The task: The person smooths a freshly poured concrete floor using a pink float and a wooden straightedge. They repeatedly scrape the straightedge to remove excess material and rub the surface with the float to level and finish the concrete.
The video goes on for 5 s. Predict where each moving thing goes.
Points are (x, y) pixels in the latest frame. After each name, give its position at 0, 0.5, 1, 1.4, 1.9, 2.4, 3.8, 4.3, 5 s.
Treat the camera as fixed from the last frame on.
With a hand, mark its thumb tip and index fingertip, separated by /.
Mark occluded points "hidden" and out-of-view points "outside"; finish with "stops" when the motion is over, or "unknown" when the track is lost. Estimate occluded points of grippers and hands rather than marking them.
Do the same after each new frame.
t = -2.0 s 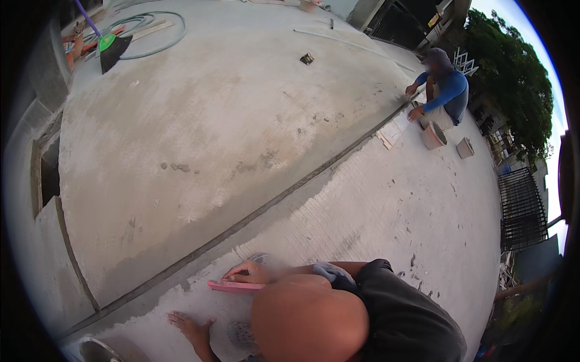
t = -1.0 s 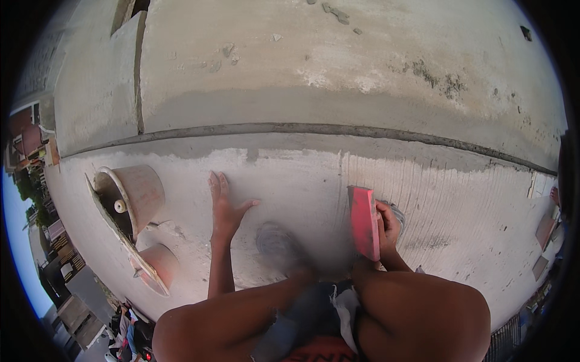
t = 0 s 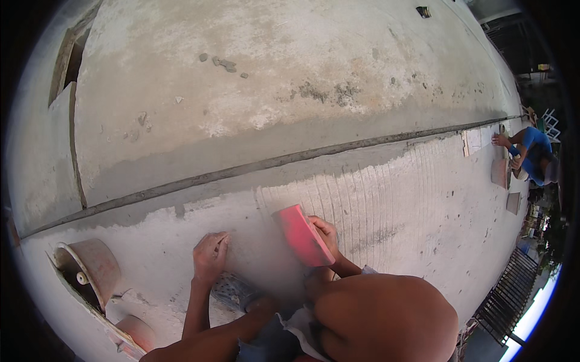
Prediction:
pink hand float: (304, 236) (306, 249) (296, 244) (204, 180) (191, 184) (202, 181) (244, 171) (275, 166) (193, 186)
left hand: (225, 241)/(226, 235) (200, 245)/(157, 238) (214, 236)/(156, 229) (213, 230)/(155, 224) (215, 224)/(154, 221) stops
right hand: (309, 224)/(298, 221) (308, 241)/(302, 234) (299, 241)/(293, 231) (202, 171)/(196, 165) (182, 173)/(196, 173) (190, 172)/(194, 168) (235, 163)/(235, 159) (264, 158)/(260, 157) (187, 176)/(200, 176)

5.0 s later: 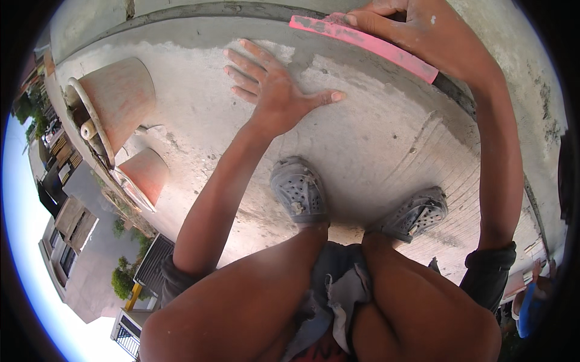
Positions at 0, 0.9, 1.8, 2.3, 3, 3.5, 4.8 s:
pink hand float: (364, 43) (338, 28) (321, 35) (424, 71) (405, 59) (375, 48) (451, 88)
left hand: (339, 98)/(243, 47) (343, 97)/(246, 47) (346, 97)/(253, 48) (347, 104)/(257, 54) (345, 111)/(254, 57) (340, 110)/(248, 58) (331, 83)/(242, 38)
right hand: (368, 23)/(384, 37) (333, 2)/(341, 11) (318, 8)/(347, 15) (417, 54)/(415, 49) (414, 53)/(404, 38) (376, 31)/(374, 26) (451, 72)/(461, 86)

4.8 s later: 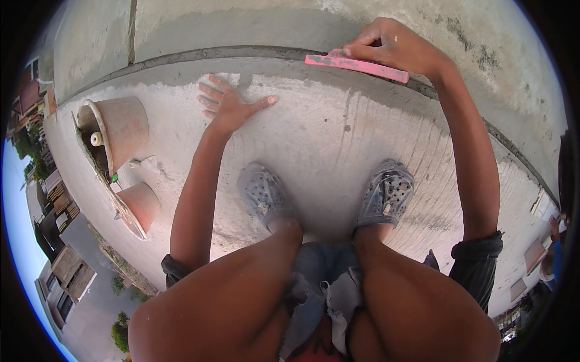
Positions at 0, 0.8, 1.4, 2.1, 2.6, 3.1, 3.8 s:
pink hand float: (356, 66) (369, 73) (464, 101) (272, 100) (144, 144) (101, 144) (92, 139)
left hand: (276, 102)/(209, 81) (275, 104)/(208, 83) (278, 104)/(215, 81) (256, 141)/(261, 121) (165, 182)/(146, 164) (103, 147)/(99, 164) (186, 163)/(183, 151)
right hand: (347, 53)/(367, 62) (364, 59)/(388, 71) (468, 86)/(453, 76) (277, 94)/(274, 72) (205, 133)/(192, 101) (357, 121)/(353, 106) (404, 134)/(397, 116)

